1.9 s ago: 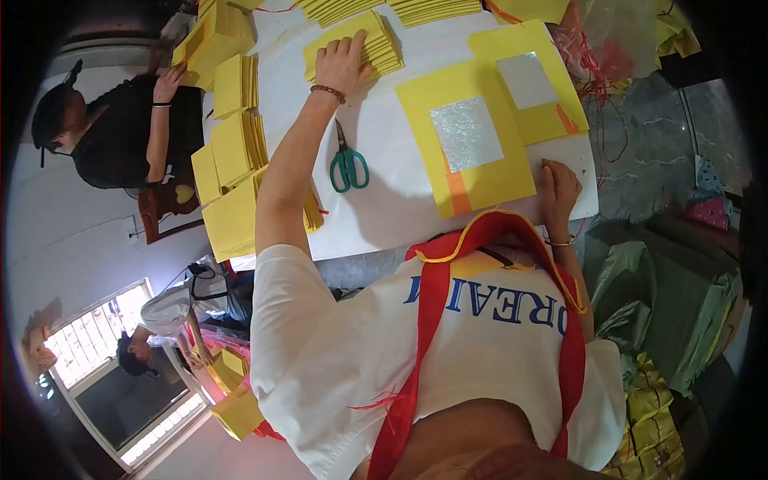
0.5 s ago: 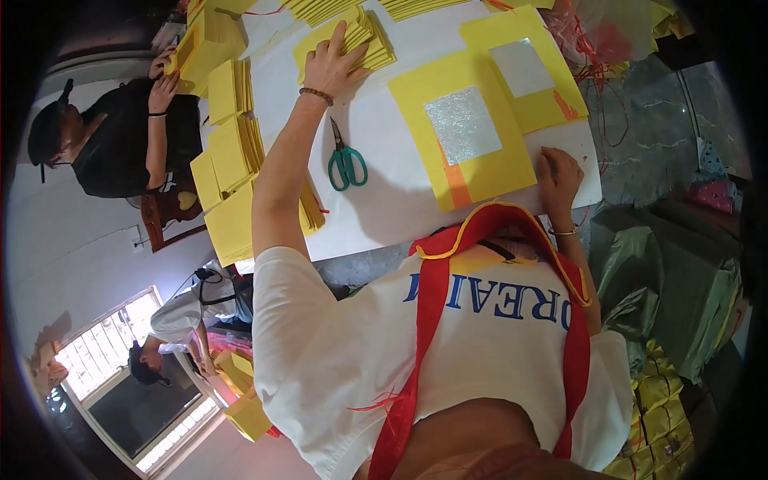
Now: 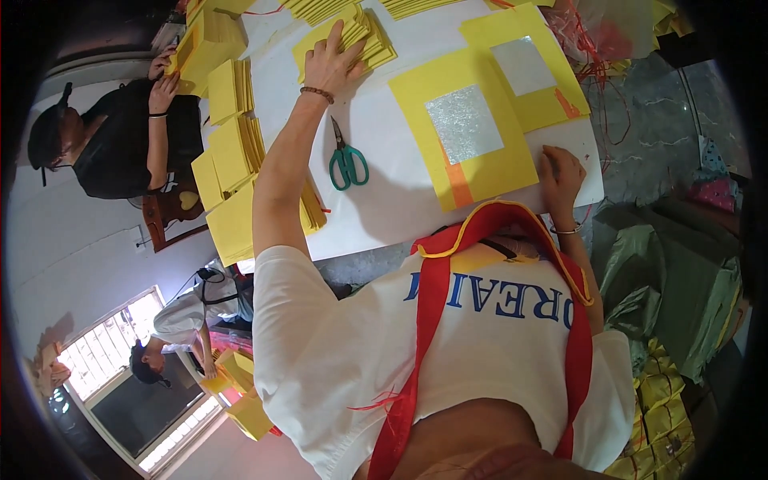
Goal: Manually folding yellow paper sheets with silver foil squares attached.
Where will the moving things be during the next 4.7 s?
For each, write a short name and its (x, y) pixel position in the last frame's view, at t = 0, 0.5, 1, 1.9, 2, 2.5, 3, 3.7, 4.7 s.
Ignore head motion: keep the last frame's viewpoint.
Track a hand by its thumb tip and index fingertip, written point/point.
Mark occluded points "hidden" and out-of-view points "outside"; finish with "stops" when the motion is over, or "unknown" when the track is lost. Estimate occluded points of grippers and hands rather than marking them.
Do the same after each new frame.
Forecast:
stack of folded yellow papers: (344, 42) (343, 42) (344, 41) (343, 37) (343, 33) (345, 17) (344, 19) (337, 24) hidden
green-handled scissors: (346, 158) (346, 158) (346, 158) (346, 158) (346, 158) (346, 158) (346, 158) (346, 158) (323, 172)
left hand: (358, 64)/(364, 44) (355, 63)/(361, 44) (365, 67)/(368, 43) (369, 59)/(375, 43) (370, 53)/(375, 37) (374, 38)/(387, 13) (289, 56)/(292, 59) (285, 55)/(300, 47) (336, 178)/(327, 167)
right hand: (544, 159)/(547, 148) (544, 159)/(547, 149) (545, 160)/(547, 148) (546, 161)/(547, 151) (547, 161)/(548, 150) (552, 159)/(554, 150) (405, 9)/outside (387, 7)/(389, 3) (533, 126)/(524, 115)

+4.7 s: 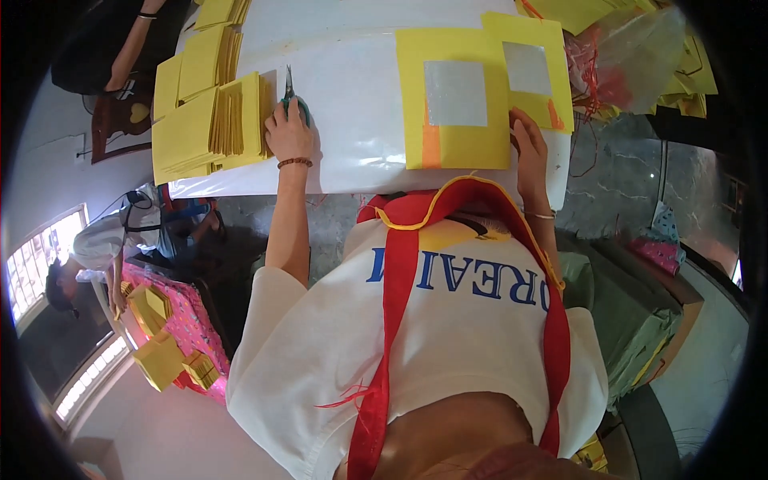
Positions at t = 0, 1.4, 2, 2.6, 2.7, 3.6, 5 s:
yellow paper with silver foil square: (455, 96) (447, 96) (446, 94) (446, 93) (446, 93) (447, 92) (450, 137)
left hand: (300, 114)/(295, 100) (421, 159)/(427, 130) (416, 141)/(416, 134) (414, 133)/(413, 137) (414, 133)/(412, 138) (414, 125)/(421, 131) (395, 170)/(414, 159)
right hand: (518, 123)/(512, 111) (488, 139)/(483, 127) (514, 125)/(482, 126) (522, 122)/(485, 118) (521, 123)/(485, 118) (486, 142)/(485, 121) (497, 176)/(494, 162)

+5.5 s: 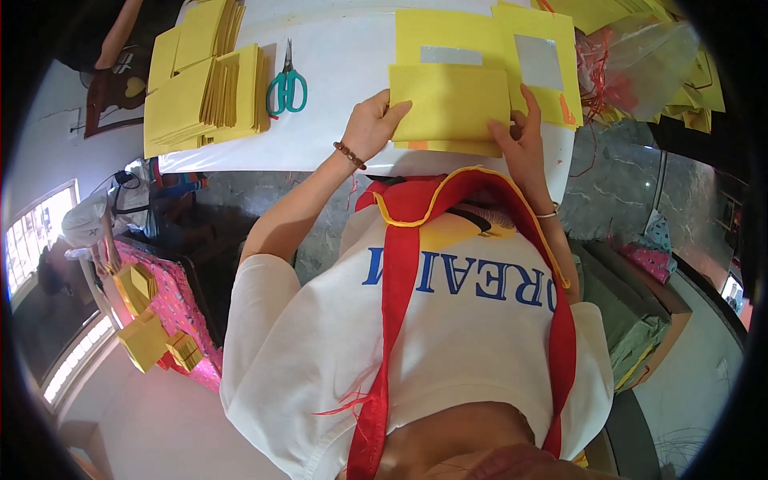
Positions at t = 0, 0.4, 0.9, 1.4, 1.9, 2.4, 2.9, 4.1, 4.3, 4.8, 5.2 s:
yellow paper with silver foil square: (449, 103) (448, 100) (450, 100) (449, 93) (450, 94) (442, 24) outside (349, 8) stops
yellow paper with silver foil square: (451, 54) (451, 54) (451, 54) (451, 54) (451, 54) (451, 54) (451, 54) (449, 66) (446, 69) (445, 74) (443, 75)
left hand: (407, 104)/(403, 107) (407, 97)/(402, 105) (462, 113)/(461, 84) (462, 131)/(468, 91) (452, 144)/(472, 105) (399, 54)/(424, 27) (356, 21)/(370, 2) (417, 146)/(424, 130) (417, 139)/(421, 125) (411, 119)/(414, 117) (409, 114)/(411, 115)
right hand: (493, 119)/(494, 104) (487, 116)/(491, 99) (486, 116)/(490, 101) (458, 144)/(469, 110) (463, 150)/(470, 116) (559, 127)/(551, 99) (531, 136)/(509, 118) (498, 115)/(494, 102) (506, 110)/(496, 100) unknown

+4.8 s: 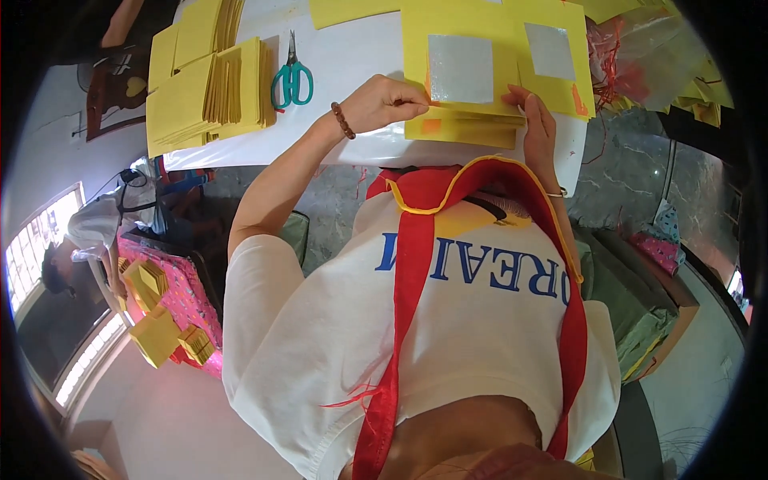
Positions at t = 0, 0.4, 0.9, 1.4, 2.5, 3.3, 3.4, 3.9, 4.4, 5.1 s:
yellow paper with silver foil square: (461, 70) (460, 69) (462, 64) (463, 104) (467, 74) (466, 75) (465, 74) (438, 13) outside outside
left hand: (421, 110)/(425, 108) (419, 105)/(421, 105) (414, 97)/(438, 74) (416, 133)/(434, 117) (423, 74)/(405, 37) (475, 111)/(485, 75) (471, 119)/(483, 84) (423, 50)/(441, 10) (364, 9)/outside (376, 20)/outside

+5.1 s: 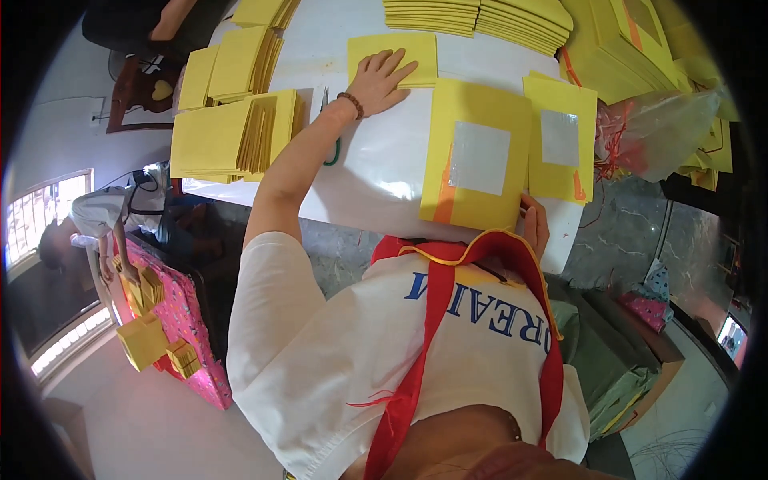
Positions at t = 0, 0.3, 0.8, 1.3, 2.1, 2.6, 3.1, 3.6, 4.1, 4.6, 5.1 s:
yellow paper with silver foil square: (392, 60) (393, 61) (394, 76) stops
left hand: (405, 88)/(416, 63) (409, 89)/(415, 63) (432, 139)/(435, 117) (441, 208)/(449, 195) (439, 189)/(440, 189) (438, 188)/(443, 184) (421, 184)/(450, 176) (432, 175)/(426, 172) (436, 162)/(425, 127) (462, 169)/(471, 135) (490, 199)/(499, 166)
right hand: (533, 209)/(522, 196) (519, 203)/(521, 186) (499, 199)/(501, 183) (529, 191)/(505, 183) (537, 189)/(509, 178) (502, 198)/(509, 177) (504, 208)/(516, 187) (497, 200)/(503, 180) (499, 185)/(513, 160) (497, 183)/(511, 160) (492, 210)/(511, 182)

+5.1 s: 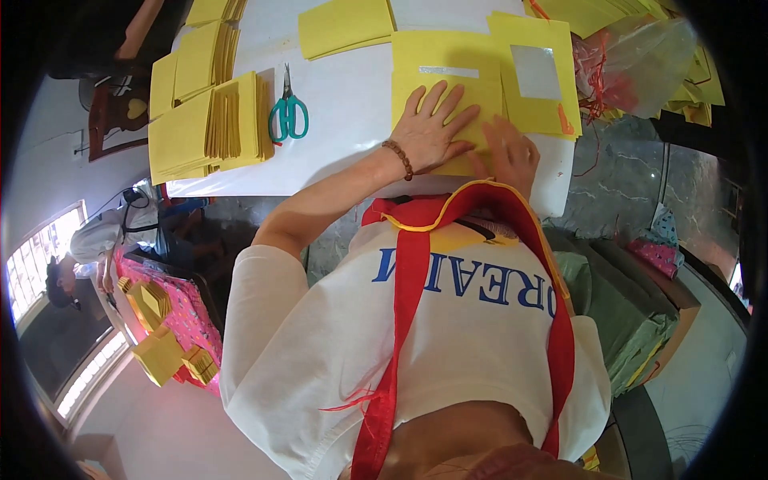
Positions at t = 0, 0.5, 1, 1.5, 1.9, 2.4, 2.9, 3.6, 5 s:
yellow paper with silver foil square: (448, 113) (447, 112) (377, 23) (344, 22) (343, 22) (342, 33) stops
yellow paper with silver foil square: (449, 68) (449, 68) (449, 68) (449, 68) (449, 68) (448, 99) stops
left hand: (471, 144)/(474, 108) (448, 152)/(463, 125) (364, 47)/(382, 18) (342, 37)/(358, 18) (344, 52)/(358, 21) (425, 165)/(434, 138) (420, 140)/(421, 135) (422, 163)/(425, 150) (419, 138)/(417, 140)
right hand: (475, 154)/(490, 122) (471, 165)/(469, 140) (519, 151)/(509, 137) unknown

